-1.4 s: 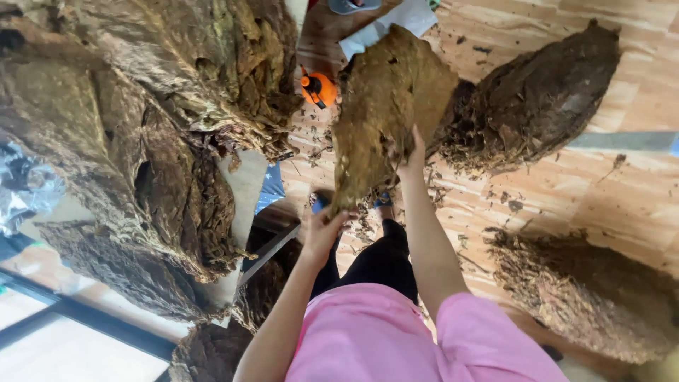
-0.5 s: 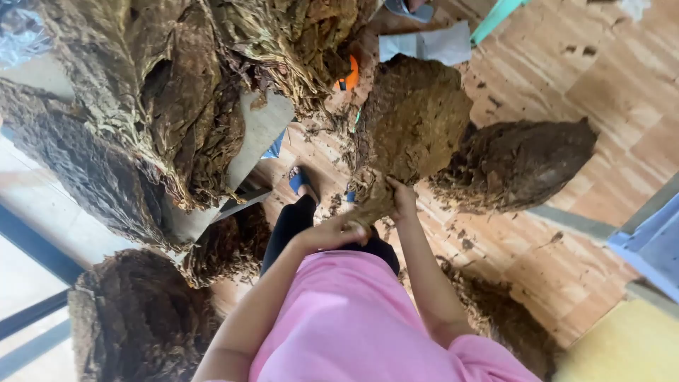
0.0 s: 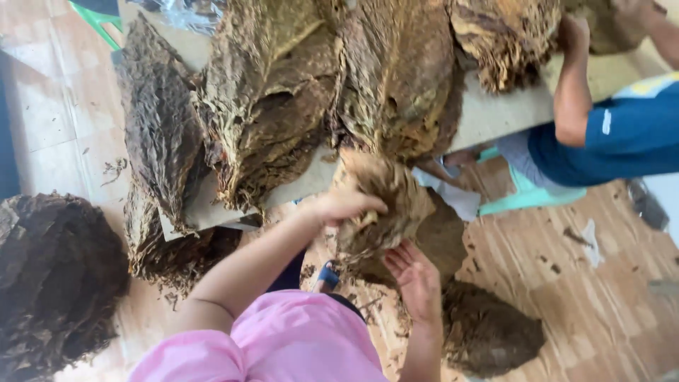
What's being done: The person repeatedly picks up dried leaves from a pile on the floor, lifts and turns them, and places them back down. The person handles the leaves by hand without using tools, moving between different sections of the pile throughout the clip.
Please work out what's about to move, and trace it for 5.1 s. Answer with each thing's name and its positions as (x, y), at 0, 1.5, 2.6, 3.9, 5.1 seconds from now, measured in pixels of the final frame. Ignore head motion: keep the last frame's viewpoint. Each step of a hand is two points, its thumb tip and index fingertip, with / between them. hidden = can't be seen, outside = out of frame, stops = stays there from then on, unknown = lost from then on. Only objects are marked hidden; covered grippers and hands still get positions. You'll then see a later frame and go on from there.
olive-brown torn dried leaf: (379, 202) outside hidden hidden hidden
broad tan dried leaf: (437, 239) hidden (406, 243) (413, 223) outside
left hand: (388, 205)/(391, 199) outside (292, 250)/(304, 246) (371, 254)/(359, 222) (367, 106)/(358, 75)
right hand: (411, 258)/(398, 241) (364, 112)/(385, 95) (346, 266)/(349, 273) (396, 282)/(373, 277) (460, 7)/outside

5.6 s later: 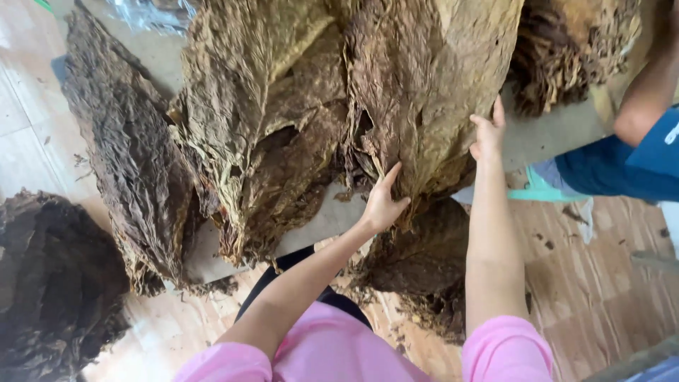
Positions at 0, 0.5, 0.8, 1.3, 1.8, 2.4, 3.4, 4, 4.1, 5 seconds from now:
broad tan dried leaf: (430, 80) (427, 190) (427, 190) (427, 190) (427, 190) (427, 190) hidden hidden hidden hidden
dark reddish-brown dried leaf: (419, 249) (419, 249) (419, 249) (435, 245) (457, 245) (427, 272) (452, 27) (414, 141) stops
left hand: (409, 200)/(401, 161) (380, 224)/(376, 190) (303, 270)/(308, 256) (319, 275)/(324, 261) (417, 283)/(408, 272) (377, 280)/(376, 267) (383, 125)/(389, 115) (341, 190)/(342, 173) (325, 216)/(331, 204) (326, 271)/(334, 262)
right hand: (471, 118)/(501, 94) (452, 286)/(457, 289) (363, 267)/(365, 269) (372, 265)/(371, 268) (384, 311)/(385, 307) (458, 299)/(433, 279) (493, 89)/(510, 78) (463, 238)/(465, 238) (432, 265)/(432, 269) (373, 250)/(371, 254)

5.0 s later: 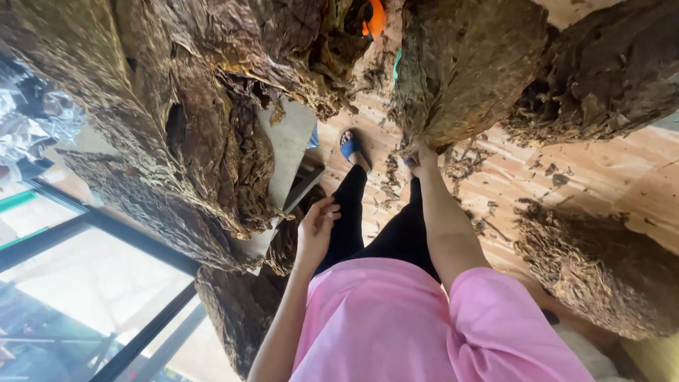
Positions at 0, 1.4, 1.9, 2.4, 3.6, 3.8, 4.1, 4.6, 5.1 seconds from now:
yellowish-green dried leaf: (467, 69) (447, 103) (376, 124) outside (203, 11) stops
golden-brown oval dried leaf: hidden hidden hidden (438, 66) (438, 66) (438, 66) (451, 67) (456, 50) (403, 80)
left hand: (329, 214)/(332, 199) (379, 241)/(390, 211) (263, 235)/(276, 197) outside (262, 129)/(224, 94) (276, 189)/(268, 168) (303, 220)/(302, 203) (302, 216)/(302, 200) (379, 162)/(386, 158)
right hand: (414, 137)/(419, 140) (478, 139)/(465, 143) outside unknown

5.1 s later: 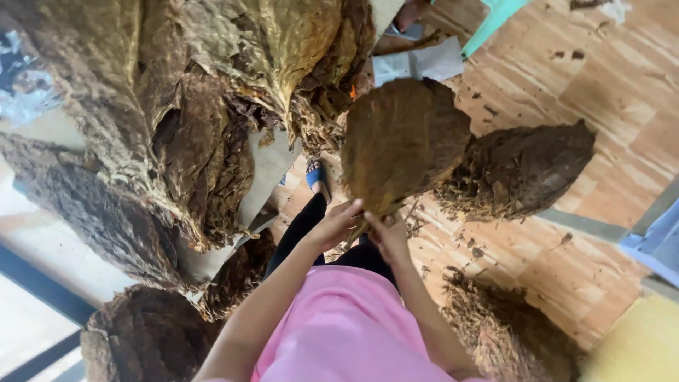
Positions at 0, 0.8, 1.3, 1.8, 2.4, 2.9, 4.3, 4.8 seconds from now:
golden-brown oval dried leaf: (390, 143) (351, 154) outside (74, 66) (144, 127) (133, 116) stops
dark brown wrinkled dried leaf: hidden (412, 147) (412, 147) (412, 147) (412, 147) (412, 147) (400, 152) (265, 26)
left hand: (364, 202)/(366, 202) (294, 235)/(298, 221) (105, 253)/(61, 239) (113, 201)/(119, 196) (174, 198)/(126, 187) (209, 212)/(179, 194) (390, 200)/(388, 189) (185, 208)/(178, 176)
right hand: (363, 206)/(379, 205) (361, 96)/(365, 89) outside (108, 75)/(109, 16) (245, 151)/(249, 132) (370, 212)/(375, 207) (456, 202)/(426, 193) (231, 93)/(246, 59)

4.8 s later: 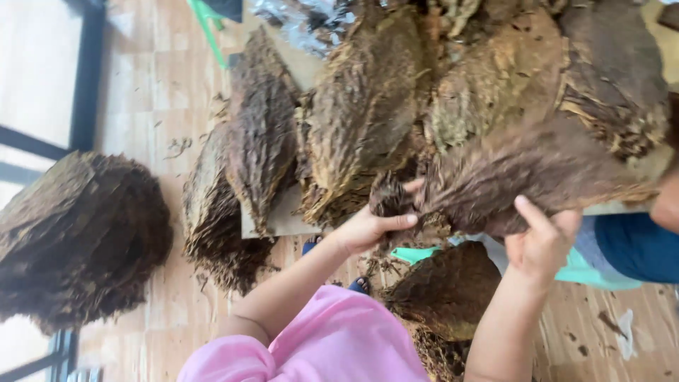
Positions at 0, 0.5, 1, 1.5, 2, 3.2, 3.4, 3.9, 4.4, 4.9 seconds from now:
dark brown wrinkled dried leaf: (520, 175) (381, 84) (358, 124) (350, 137) (360, 120) stops
reddish dried leaf with yellow edge: (446, 286) (446, 286) (446, 286) (446, 286) (443, 298) (478, 311) (469, 307) (517, 304) (618, 120) (493, 112)
left hand: (416, 216)/(416, 192) (329, 167)/(323, 161) (326, 185)/(315, 177) (311, 186)/(295, 182) (250, 267)/(236, 256) (434, 330)/(426, 318) (417, 329)/(407, 322) (481, 277)/(477, 288) (492, 186)/(487, 172) (450, 186)/(446, 172)
right hand: (515, 198)/(538, 194) (374, 142)/(392, 121) (379, 222)/(379, 213) (384, 321)/(387, 319) (366, 297)/(367, 294) (441, 356)/(424, 347) (461, 376)/(433, 365) (576, 286)/(616, 308) (658, 192)/outside (519, 178)/(538, 164)

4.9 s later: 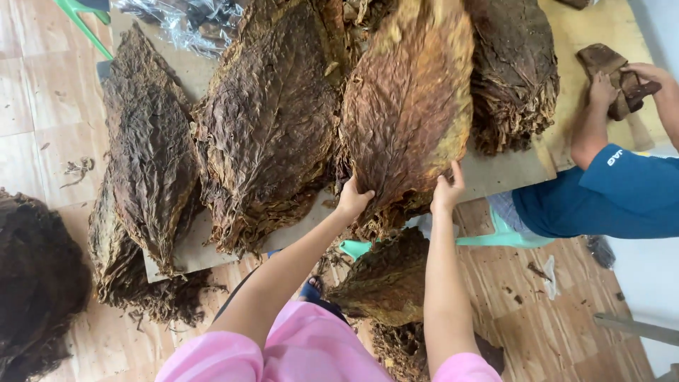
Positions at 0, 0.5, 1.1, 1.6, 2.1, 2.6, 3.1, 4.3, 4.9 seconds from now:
reddish dried leaf with yellow edge: (408, 106) (395, 111) (221, 173) outside (30, 169) (66, 206) (89, 198) hidden hidden
left hand: (375, 190)/(370, 176) (371, 198)/(363, 186) (57, 306)/(94, 258) outside (13, 242)/outside (78, 254)/(50, 249) (105, 318)/(94, 314) (308, 290)/(308, 281) (358, 279)/(355, 270)
right hand: (440, 172)/(455, 157) (438, 160)/(448, 153) (202, 137)/(176, 85) outside (95, 167)/(85, 142) (168, 218)/(179, 201) (219, 312)/(223, 305) (350, 291)/(347, 299) (337, 299)/(337, 306)

